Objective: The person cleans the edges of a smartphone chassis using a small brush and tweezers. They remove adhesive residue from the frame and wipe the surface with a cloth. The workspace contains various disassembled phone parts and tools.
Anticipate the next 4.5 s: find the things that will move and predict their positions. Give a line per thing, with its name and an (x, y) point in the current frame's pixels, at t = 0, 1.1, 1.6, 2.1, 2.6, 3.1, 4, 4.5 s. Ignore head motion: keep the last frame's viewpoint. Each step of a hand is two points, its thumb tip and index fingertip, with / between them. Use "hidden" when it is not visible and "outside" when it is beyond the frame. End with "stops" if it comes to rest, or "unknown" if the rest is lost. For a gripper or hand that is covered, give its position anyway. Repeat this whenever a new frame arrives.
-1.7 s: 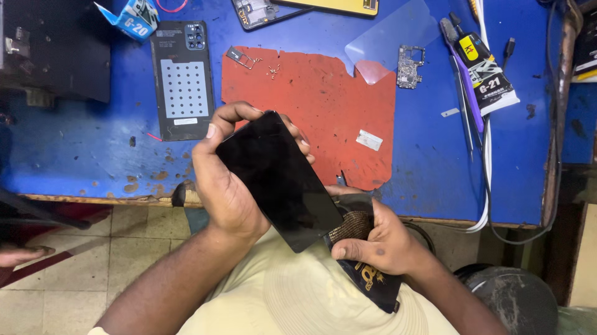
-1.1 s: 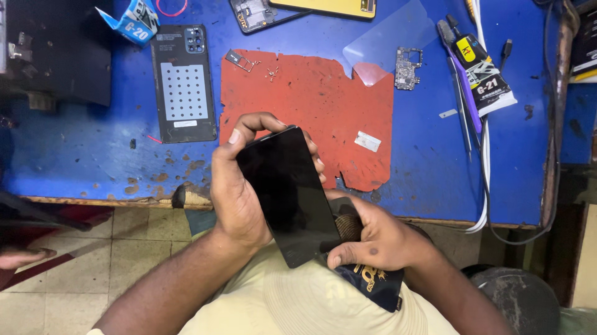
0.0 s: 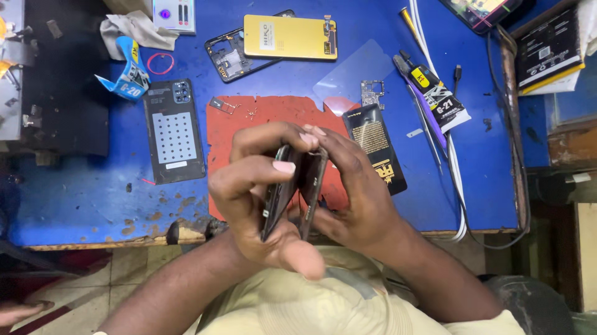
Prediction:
smartphone chassis with grey inner plate: (278, 194) (295, 190) (284, 177) (283, 193) (292, 207) (282, 217) (275, 55) (273, 94)
black display panel with copper back: (312, 194) (308, 192) (301, 170) (305, 175) (330, 169) (371, 151) (442, 16) (411, 6)
left hand: (316, 280)/(271, 160) (297, 192)/(309, 120) (284, 204)/(277, 120) (277, 216)/(279, 130) (275, 223)/(287, 142) (252, 223)/(293, 153) outside (238, 33)/(296, 41)
right hand: (296, 207)/(319, 134) (322, 215)/(303, 217) (312, 215)/(328, 157) (315, 212)/(330, 161) (341, 196)/(347, 157) (385, 174)/(388, 141) (481, 44)/outside (443, 0)/outside

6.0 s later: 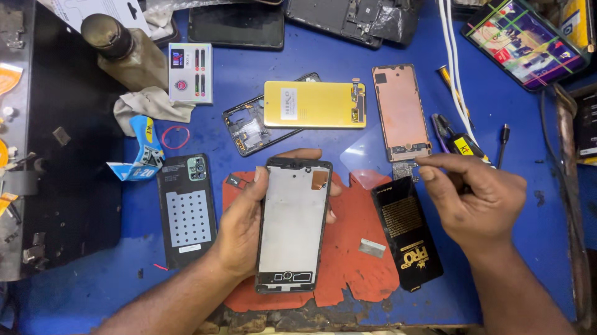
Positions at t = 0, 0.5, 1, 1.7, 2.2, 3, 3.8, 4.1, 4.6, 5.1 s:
smartphone chassis with grey inner plate: (293, 225) (291, 221) (260, 191) (281, 207) (289, 214) (297, 256) (286, 257) stops
small razor blade piece: (472, 274) (472, 274) (472, 274) (467, 222) (449, 225) (422, 228) (381, 263) (350, 272) (349, 279) (344, 270)
purple brush: (442, 138) (442, 138) (442, 138) (442, 138) (442, 138) (442, 138) (442, 138) (442, 138) (442, 138) (473, 195)
left hand: (258, 163)/(316, 155) (248, 159)/(315, 149) (218, 160)/(273, 125) (247, 172)/(298, 141) (253, 191)/(304, 141) (274, 291)/(264, 203) (246, 291)/(252, 222) (292, 295)/(293, 243) (338, 274)/(345, 269) (336, 268)/(342, 263)
right hand: (426, 160)/(429, 154) (463, 148)/(462, 147) (539, 176)/(541, 166) (464, 223)/(457, 209) (466, 236)/(465, 232) (425, 238)/(424, 219) (387, 272)/(385, 263) (366, 281)/(369, 268) (458, 223)/(474, 205) (493, 228)/(501, 206)

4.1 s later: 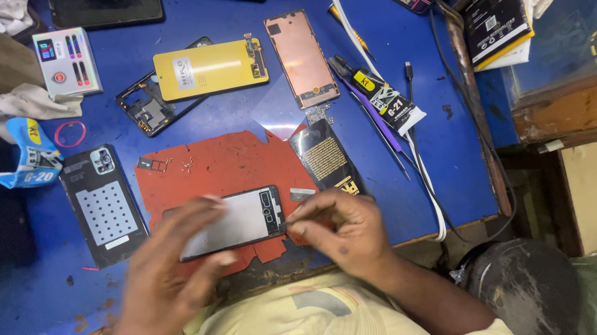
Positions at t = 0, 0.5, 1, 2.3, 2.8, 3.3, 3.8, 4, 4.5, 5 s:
small razor blade piece: (285, 224) (285, 231) (279, 224) (289, 203) (290, 215) (302, 216) (290, 227) (286, 231) (273, 242) (309, 205)
purple brush: (370, 109) (370, 109) (378, 119) (366, 128) stops
long metal tweezers: (382, 137) (382, 137) (382, 137) (297, 212) (297, 223) (306, 224) (313, 223) (316, 217) (361, 173) (348, 178)
left hand: (233, 262)/(219, 214) (272, 229)/(280, 223) (269, 224)/(277, 218) (293, 217)/(295, 217) (290, 219)/(282, 225) (298, 221)/(297, 224) (298, 232)/(302, 228) (311, 230)/(303, 229) (263, 234)/(259, 227) (218, 270)/(188, 220)
right hand: (302, 228)/(301, 215) (375, 150)/(385, 129) (408, 146)/(410, 124) (312, 211)/(295, 189) (306, 219)/(304, 215) (312, 217)/(313, 218) (320, 218)/(318, 229) (332, 213)/(328, 229) (354, 184)/(355, 173) (327, 204)/(325, 191)

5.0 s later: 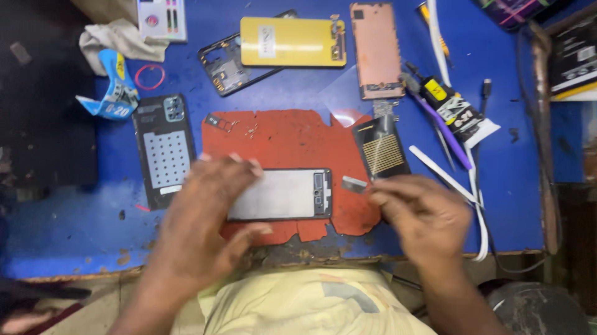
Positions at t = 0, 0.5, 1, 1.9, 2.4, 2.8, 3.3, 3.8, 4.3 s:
smartphone chassis with grey inner plate: (275, 195) (280, 200) (316, 206) (320, 203) (319, 205) stops
small razor blade piece: (368, 190) (390, 188) (327, 199) (312, 213) (313, 221) (315, 209) (302, 218) (307, 202) (311, 187)
left hand: (267, 230)/(255, 175) (263, 240)/(234, 162) (283, 253)/(269, 155) (298, 240)/(282, 166) (299, 243)/(282, 167) (300, 243)/(282, 168) (299, 241)/(279, 168) (296, 240)/(277, 168) (299, 240)/(282, 168)
right hand: (379, 193)/(381, 180) (400, 187)/(404, 177) (335, 205)/(335, 194) (315, 206)/(320, 195) (314, 213)/(318, 200) (319, 202)/(323, 192) (308, 211)/(308, 195) (327, 197)/(328, 190) (322, 193)/(321, 183)

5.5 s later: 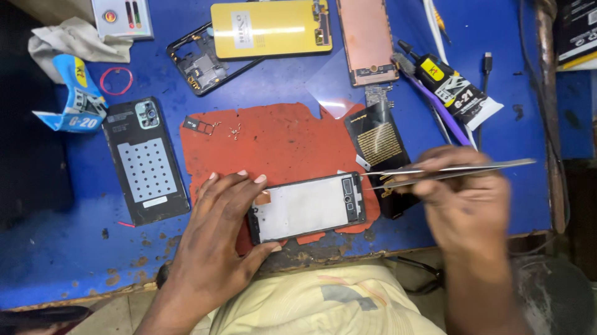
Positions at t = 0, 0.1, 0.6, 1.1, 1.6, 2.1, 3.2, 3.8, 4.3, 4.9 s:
smartphone chassis with grey inner plate: (307, 207) (304, 208) (297, 202) (304, 202) (304, 205) (293, 209) hidden (296, 206) stops
long metal tweezers: (448, 172) (411, 176) (383, 141) (434, 135) (441, 142) (345, 194) (334, 191) (332, 209) (323, 218) (327, 213)
right hand: (422, 183)/(433, 168) (384, 189)/(391, 173) (362, 153)/(365, 133) (427, 151)/(441, 99) (435, 148)/(435, 137) (325, 206)/(331, 187) (315, 202)/(322, 188) (311, 211)/(321, 200) (303, 213)/(313, 202) (306, 210)/(310, 206)

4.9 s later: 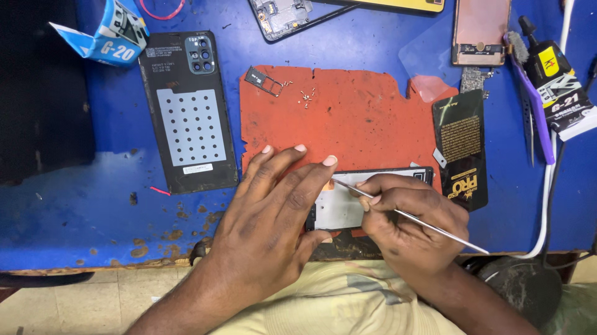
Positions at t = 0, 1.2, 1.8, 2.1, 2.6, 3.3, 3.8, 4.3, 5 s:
smartphone chassis with grey inner plate: (367, 198) (368, 197) (370, 195) (374, 195) (377, 193) (422, 222) (406, 200) stops
small razor blade piece: (439, 158) (439, 158) (439, 158) (439, 158) (439, 158) (456, 159) (365, 184) (344, 182) (341, 188)
long metal tweezers: (410, 217) (418, 212) (427, 211) (456, 212) (553, 134) (586, 158) stops
left hand: (329, 239)/(330, 158) (323, 235)/(329, 178) (320, 232)/(332, 167) (322, 230)/(333, 167) (317, 231)/(328, 159) (382, 297)/(357, 137) (379, 260)/(351, 112) (378, 248)/(352, 114) (378, 253)/(354, 118)
right hand: (366, 198)/(379, 197) (372, 194)/(385, 191) (374, 196)/(388, 192) (390, 194)/(411, 188) (528, 157)/(545, 147) (477, 158)/(489, 158) (394, 199)/(397, 187) (373, 192)/(375, 179) (363, 202)/(371, 189)

